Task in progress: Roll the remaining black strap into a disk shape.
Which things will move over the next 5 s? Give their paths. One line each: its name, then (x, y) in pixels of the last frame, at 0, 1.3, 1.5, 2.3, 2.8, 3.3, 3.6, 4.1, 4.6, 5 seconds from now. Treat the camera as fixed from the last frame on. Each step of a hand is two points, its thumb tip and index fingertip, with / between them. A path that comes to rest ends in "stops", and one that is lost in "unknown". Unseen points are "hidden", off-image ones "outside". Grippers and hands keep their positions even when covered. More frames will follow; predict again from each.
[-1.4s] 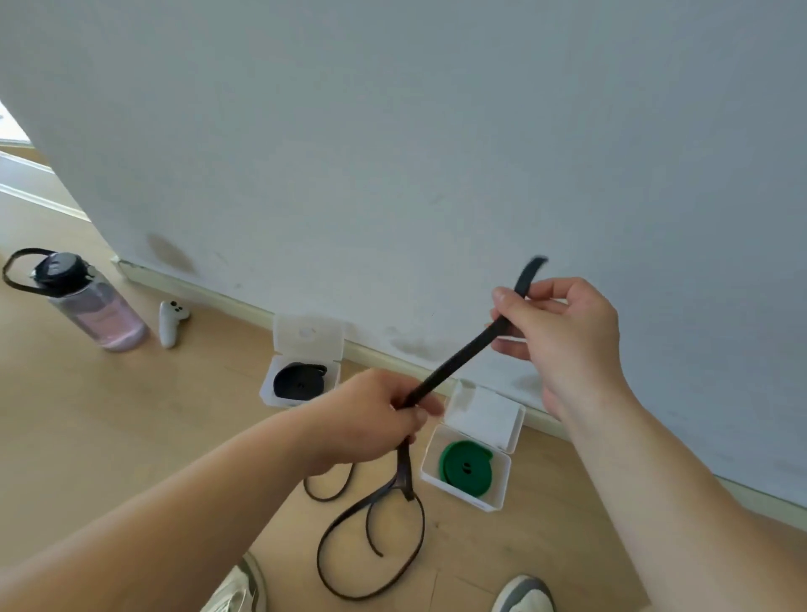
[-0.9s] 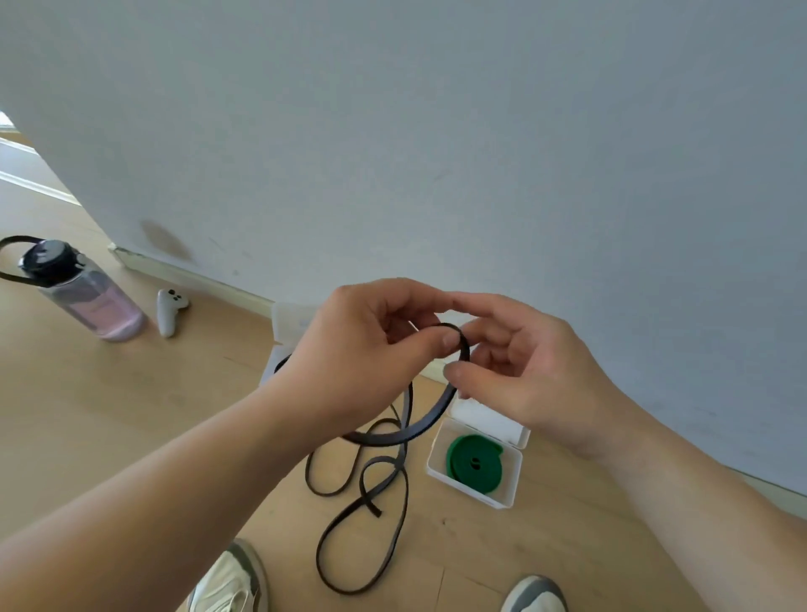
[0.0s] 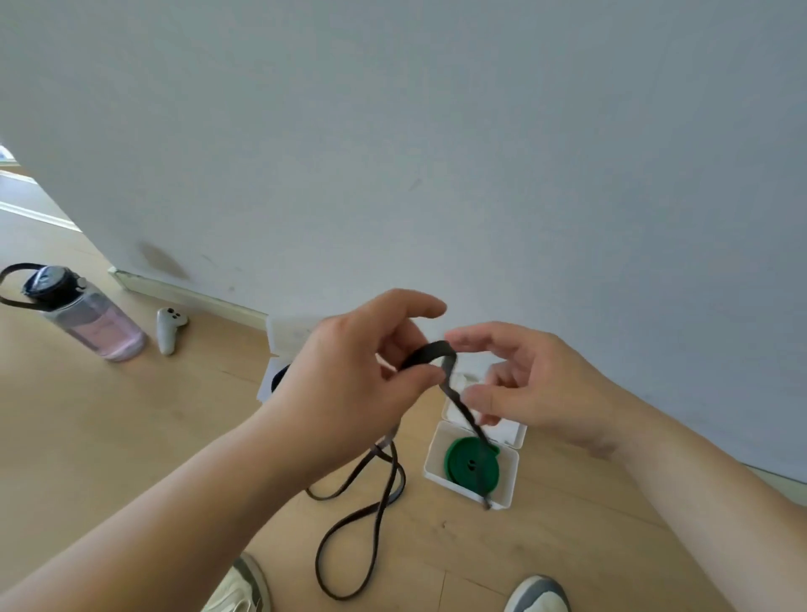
long flat black strap: (429, 353) (407, 338) (409, 369) (415, 337) (399, 372) (414, 354) (419, 359) (404, 353) (421, 366) (414, 346)
left hand: (437, 368)/(448, 312) (434, 344)/(435, 282) (445, 424)/(434, 373) (415, 351)/(420, 323) (351, 436)/(355, 435) (401, 374)/(433, 335) (335, 432)/(359, 432) (390, 386)/(432, 359) (407, 455)/(401, 446) (392, 368)/(402, 360)
right hand: (462, 395)/(446, 346) (426, 362)/(427, 342) (452, 327)/(451, 329) (439, 348)/(427, 344) (553, 295)/(545, 300) (451, 353)/(440, 353) (531, 295)/(515, 302) (479, 359)/(474, 301) (479, 302)/(470, 322) (508, 351)/(510, 323)

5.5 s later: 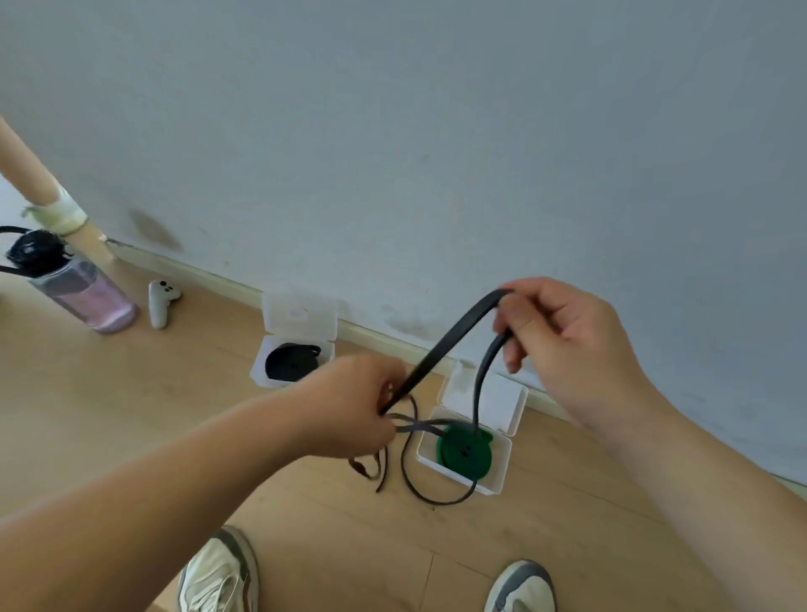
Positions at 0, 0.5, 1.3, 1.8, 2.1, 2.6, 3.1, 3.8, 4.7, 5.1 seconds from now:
long flat black strap: (435, 357) (432, 346) (467, 362) (455, 361) (449, 366) (453, 354) (454, 347) (466, 320) (449, 334) (447, 354)
left hand: (382, 417)/(406, 403) (435, 350)/(460, 321) (392, 430)/(405, 435) (469, 375)/(487, 312) (417, 416)/(442, 399) (438, 387)/(436, 398) (448, 376)/(464, 338) (437, 339)/(459, 308) (442, 338)/(448, 330) (460, 362)/(425, 361)
right hand: (509, 299)/(491, 303) (485, 366)/(471, 300) (602, 271)/(587, 280) (475, 368)/(462, 318) (521, 305)/(506, 309) (549, 340)/(543, 306) (487, 341)/(466, 336) (492, 330)/(474, 325) (480, 344)/(466, 337) (475, 371)/(460, 358)

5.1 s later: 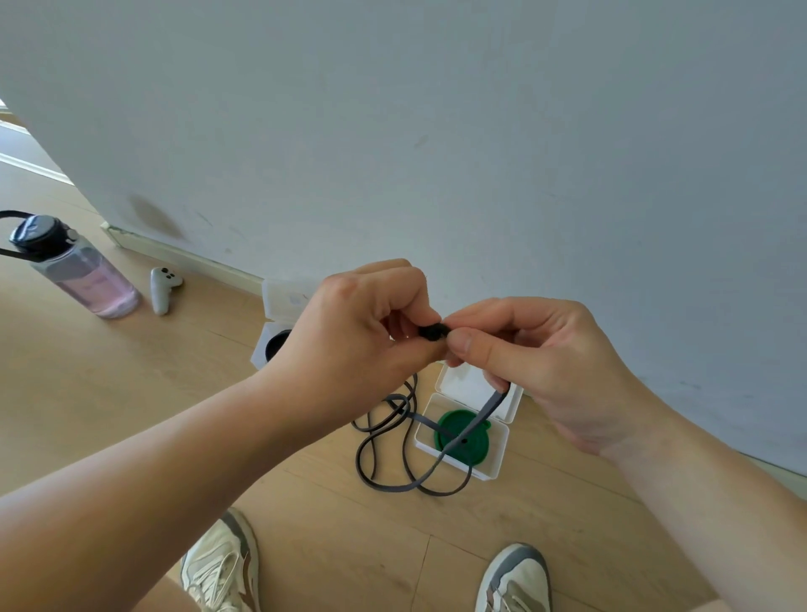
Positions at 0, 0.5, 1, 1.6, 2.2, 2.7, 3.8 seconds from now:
long flat black strap: (435, 332) (459, 326) (444, 287) (444, 313) (455, 300) (458, 304) (419, 328)
left hand: (448, 340)/(413, 338) (451, 332)/(456, 303) (428, 287)/(417, 275) (442, 323)/(430, 305) (441, 307)/(441, 286) (449, 318)/(444, 309) (416, 334)/(415, 326)
right hand: (461, 348)/(449, 336) (463, 326)/(462, 322) (469, 306)/(453, 300) (460, 320)/(452, 311) (477, 307)/(467, 301) (471, 312)/(473, 309) (448, 319)/(423, 333)

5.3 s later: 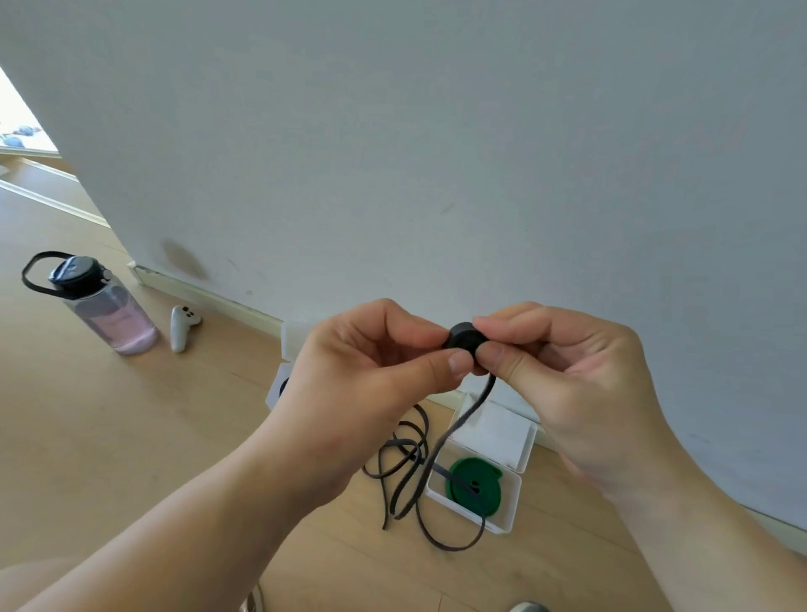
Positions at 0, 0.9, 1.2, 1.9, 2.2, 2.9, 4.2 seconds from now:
long flat black strap: (464, 338) (447, 323) (438, 362) (442, 363) (443, 327) (458, 364) (449, 331)
left hand: (462, 368)/(442, 351) (433, 339)/(427, 327) (441, 374)/(447, 349) (446, 376)/(451, 330) (436, 350)/(423, 331) (444, 365)/(454, 345) (436, 343)/(430, 319)
right hand: (478, 353)/(477, 335) (458, 343)/(468, 329) (465, 366)/(457, 370) (462, 362)/(445, 352) (457, 353)/(465, 329) (468, 359)/(467, 335) (465, 344)/(469, 322)

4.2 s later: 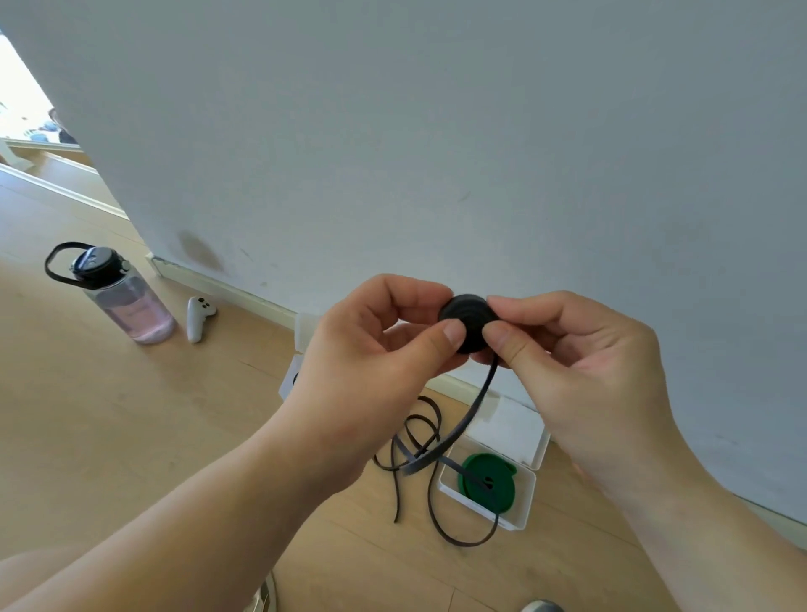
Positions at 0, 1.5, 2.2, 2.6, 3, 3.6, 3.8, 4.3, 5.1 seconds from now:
long flat black strap: (468, 322) (473, 359) (471, 343) (474, 330) (475, 353) (476, 330) (474, 351) (466, 315) (480, 347)
left hand: (454, 334)/(447, 309) (464, 357)/(476, 321) (448, 343)/(460, 312) (457, 336)/(457, 297) (457, 353)/(470, 314) (458, 340)/(442, 323) (458, 354)/(471, 329) (443, 323)/(430, 310) (459, 342)/(459, 310)
right hand: (484, 335)/(489, 311) (498, 345)/(464, 344) (496, 339)/(475, 325) (496, 329)/(507, 303) (502, 343)/(479, 340) (499, 328)/(488, 298) (502, 343)/(468, 331) (487, 340)/(500, 302) (508, 336)/(483, 325)

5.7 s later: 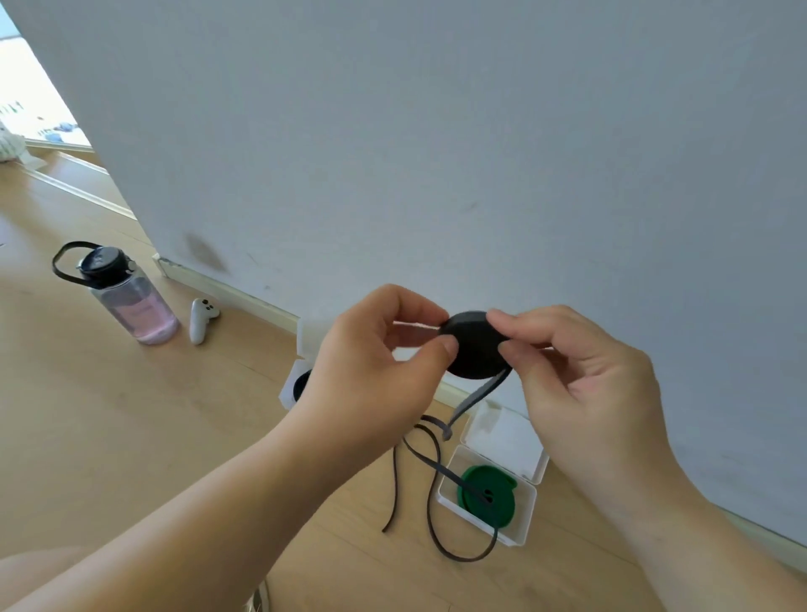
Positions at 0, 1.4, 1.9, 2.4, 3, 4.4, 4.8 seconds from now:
long flat black strap: (475, 344) (473, 354) (468, 335) (470, 351) (471, 343) (474, 335) (487, 356)
left hand: (447, 340)/(447, 315) (444, 351)/(450, 325) (440, 342)/(431, 326) (441, 341)/(459, 314) (443, 336)/(446, 316) (441, 338)/(444, 310) (461, 357)/(461, 309)
right hand: (503, 346)/(483, 326) (509, 353)/(492, 346) (492, 349)/(497, 308) (495, 347)/(508, 322) (500, 344)/(512, 310) (507, 345)/(514, 310) (513, 349)/(515, 327)

